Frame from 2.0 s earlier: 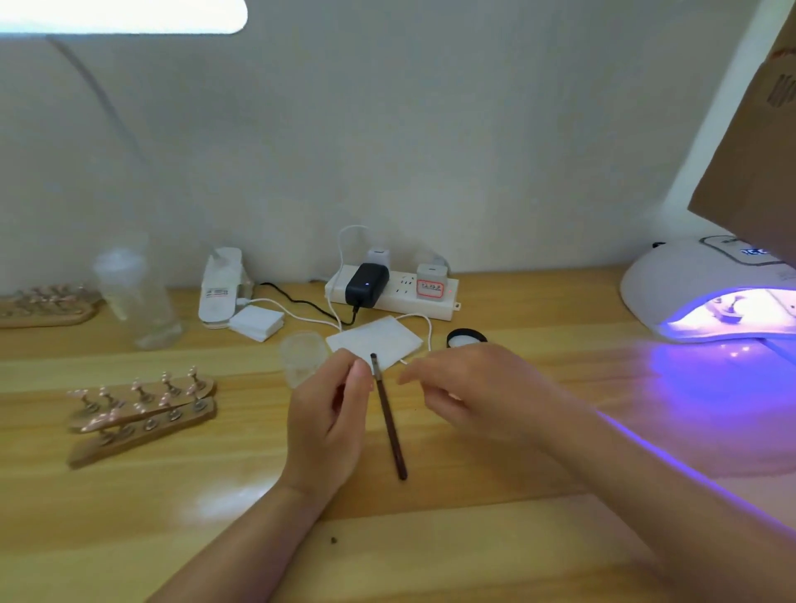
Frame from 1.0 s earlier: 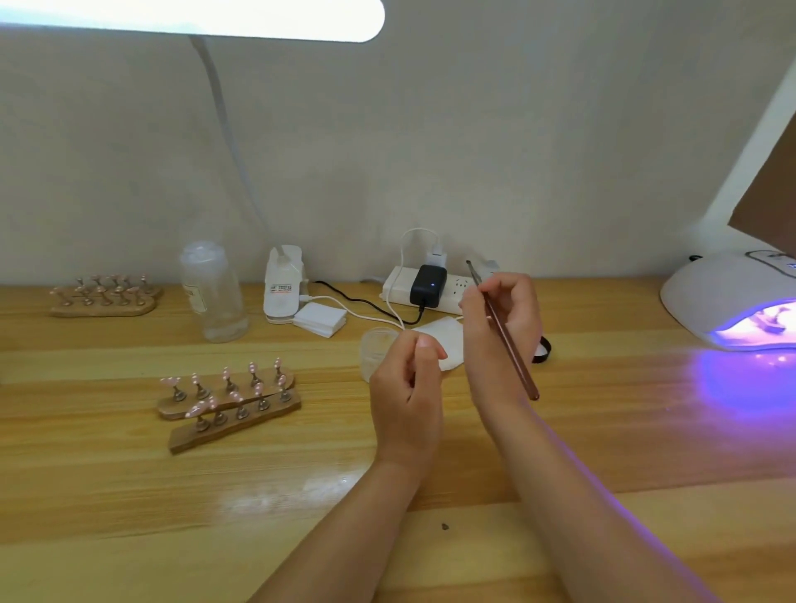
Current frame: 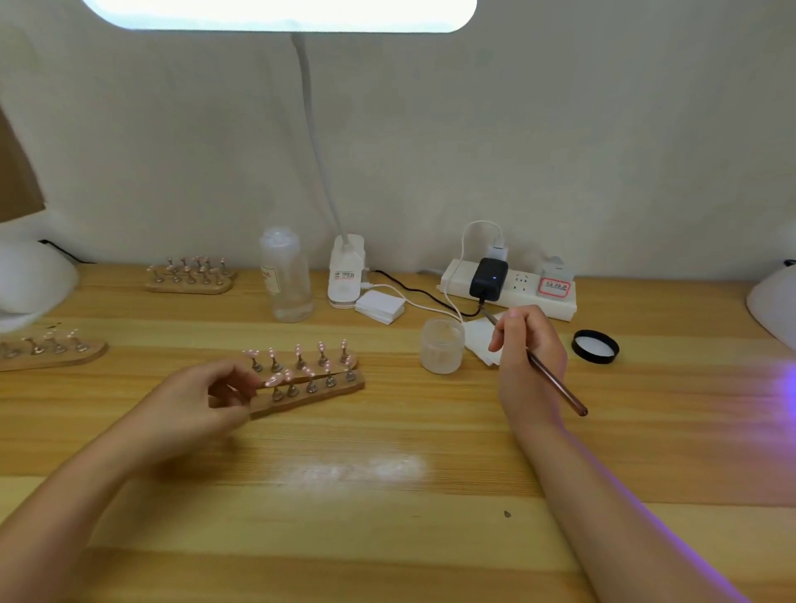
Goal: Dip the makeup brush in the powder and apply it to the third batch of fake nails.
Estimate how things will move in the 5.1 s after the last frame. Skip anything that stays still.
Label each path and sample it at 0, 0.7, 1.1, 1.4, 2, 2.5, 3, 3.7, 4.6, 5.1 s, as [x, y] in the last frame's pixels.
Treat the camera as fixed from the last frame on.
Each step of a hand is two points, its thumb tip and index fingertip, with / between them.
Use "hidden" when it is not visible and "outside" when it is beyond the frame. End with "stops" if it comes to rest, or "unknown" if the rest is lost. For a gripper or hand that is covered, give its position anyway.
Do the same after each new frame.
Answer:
brown-handled makeup brush: [537, 364] [580, 335] [526, 298] [473, 291] [506, 281] [527, 285] [545, 300] [527, 385] [524, 398] [522, 398]
wooden fake-nail holder: [305, 394] [461, 404] [465, 393] stops
pink fake nail on metal peg: [276, 385] [428, 385] [435, 375] [434, 374] [434, 374] [434, 374] [435, 375] [430, 370] stops
left hand: [244, 409]/[265, 392] [429, 403]/[441, 385] [439, 393]/[447, 371] [436, 392]/[446, 370] [443, 380]/[446, 372] [439, 385]/[445, 373] [437, 383]/[445, 375] [435, 378]/[442, 369] [434, 374]/[443, 362] [434, 373]/[443, 362]
right hand: [510, 311]/[494, 336] [542, 280]/[514, 312] [469, 273]/[494, 306] [433, 304]/[459, 306] [467, 281]/[494, 290] [485, 283]/[507, 294] [497, 280]/[518, 305] [468, 346]/[466, 355] [486, 346]/[460, 375] [484, 345]/[458, 372]

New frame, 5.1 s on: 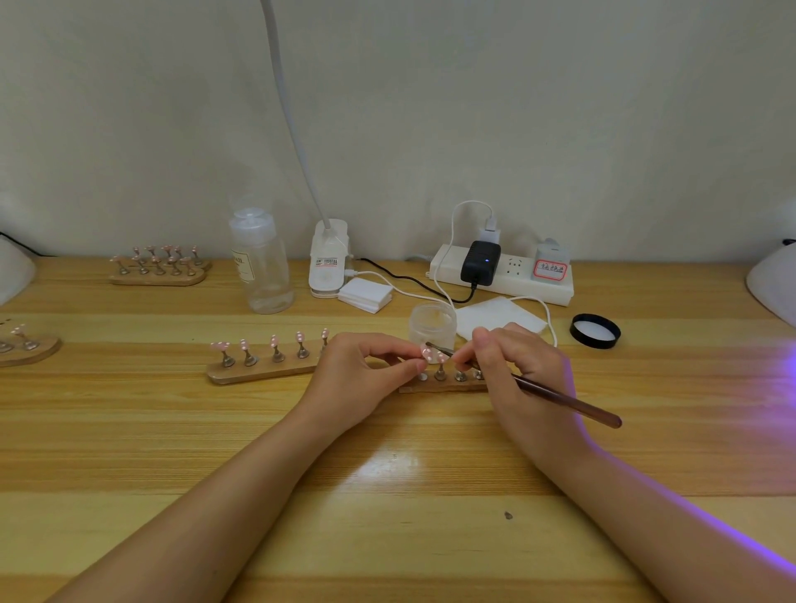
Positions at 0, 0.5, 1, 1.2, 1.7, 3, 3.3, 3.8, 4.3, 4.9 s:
brown-handled makeup brush: [524, 383] [525, 384] [530, 389] [534, 389] [524, 384] [539, 386] [516, 386] [537, 389] [524, 387] [520, 381]
right hand: [478, 327]/[450, 359] [481, 328]/[450, 360] [486, 330]/[452, 370] [491, 332]/[457, 375] [480, 329]/[448, 361] [495, 328]/[460, 374] [466, 331]/[445, 362] [489, 328]/[459, 364] [475, 330]/[449, 365] [471, 326]/[446, 359]

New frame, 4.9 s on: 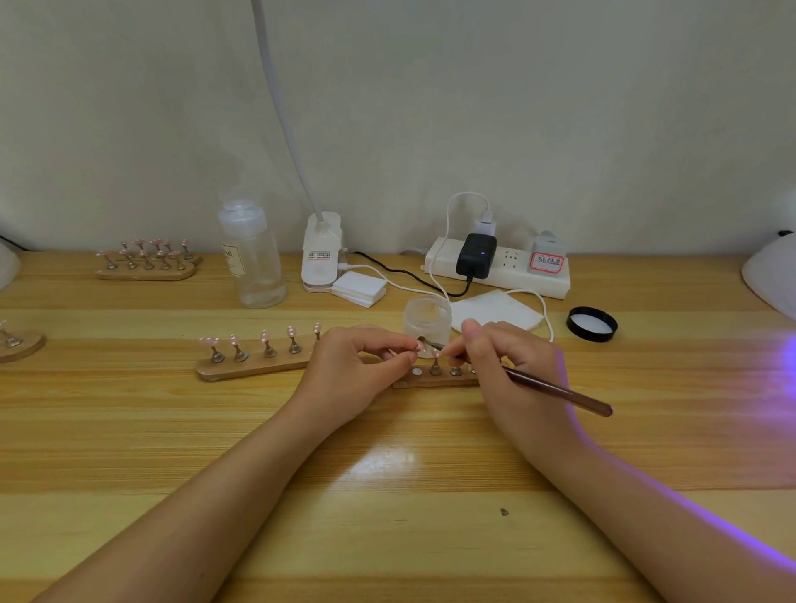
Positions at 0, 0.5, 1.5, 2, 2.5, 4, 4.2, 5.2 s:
brown-handled makeup brush: [515, 374] [544, 372] [514, 381] [511, 381] [515, 380] [539, 356] [544, 305] [485, 251]
right hand: [466, 319]/[440, 352] [506, 315]/[464, 354] [471, 323]/[438, 350] [464, 324]/[436, 351] [471, 321]/[438, 348] [468, 310]/[462, 331] [478, 267]/[490, 292] [449, 254]/[464, 266]

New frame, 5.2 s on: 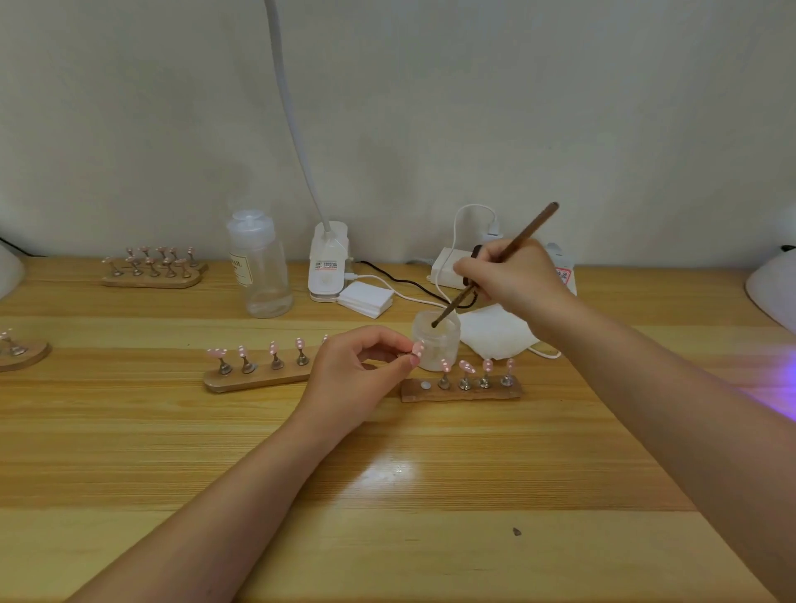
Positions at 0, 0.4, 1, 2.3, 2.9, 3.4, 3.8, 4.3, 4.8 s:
brown-handled makeup brush: [495, 265] [521, 274] [560, 281] [525, 402] [519, 393] [524, 395] [524, 397] [523, 391] [531, 397]
right hand: [458, 267]/[474, 280] [481, 271]/[498, 286] [511, 244]/[508, 275] [480, 339]/[449, 375] [482, 333]/[445, 363] [489, 332]/[450, 364] [482, 334]/[446, 370] [488, 331]/[448, 365] [489, 335]/[451, 375]

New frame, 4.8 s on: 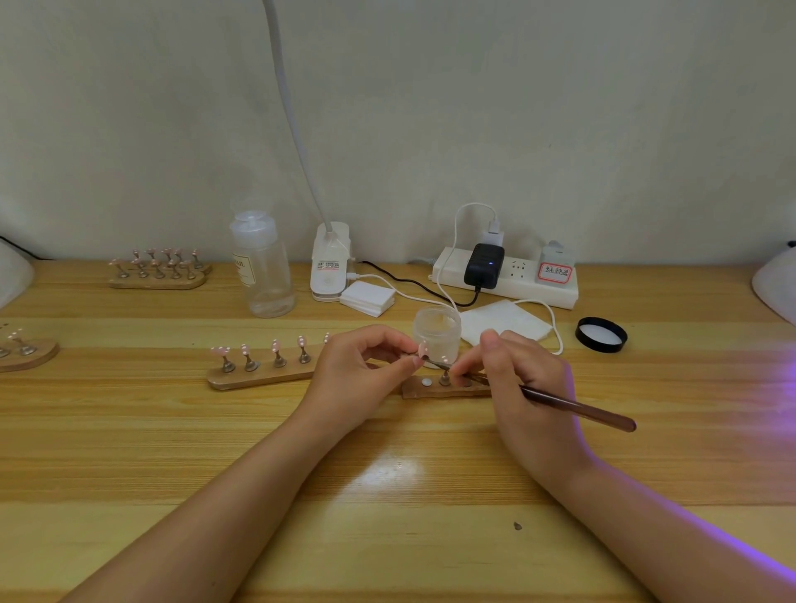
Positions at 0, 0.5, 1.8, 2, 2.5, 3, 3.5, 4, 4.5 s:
right hand: [487, 330]/[451, 371] [487, 326]/[448, 353] [492, 328]/[453, 362] [480, 324]/[446, 354] [486, 335]/[450, 376] [504, 322]/[462, 353] [494, 321]/[456, 353] [490, 332]/[454, 368] [482, 325]/[447, 353]

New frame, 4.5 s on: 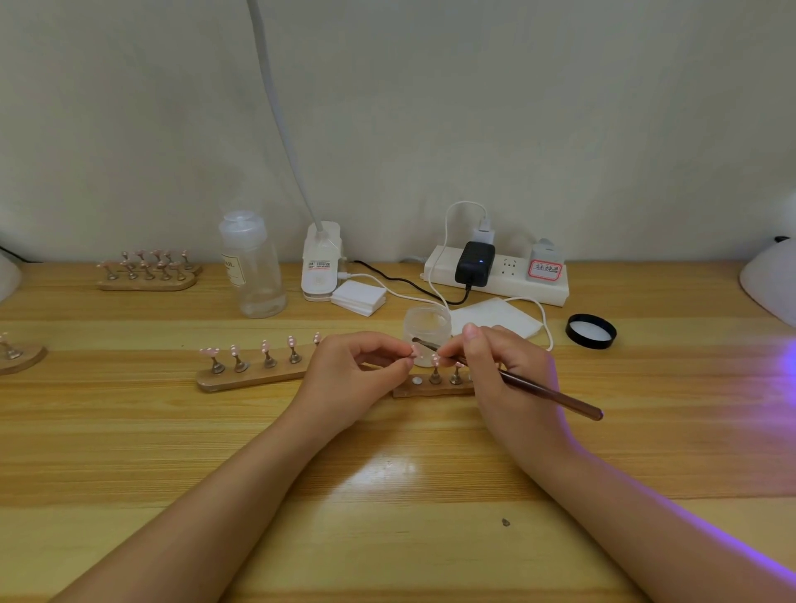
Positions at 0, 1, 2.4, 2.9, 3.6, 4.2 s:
brown-handled makeup brush: [507, 377] [514, 381] [536, 365] [507, 375] [519, 383] [508, 380]
right hand: [468, 322]/[434, 351] [472, 326]/[440, 363] [493, 311]/[465, 340] [465, 321]/[434, 355] [470, 329]/[444, 367] [467, 323]/[435, 354]

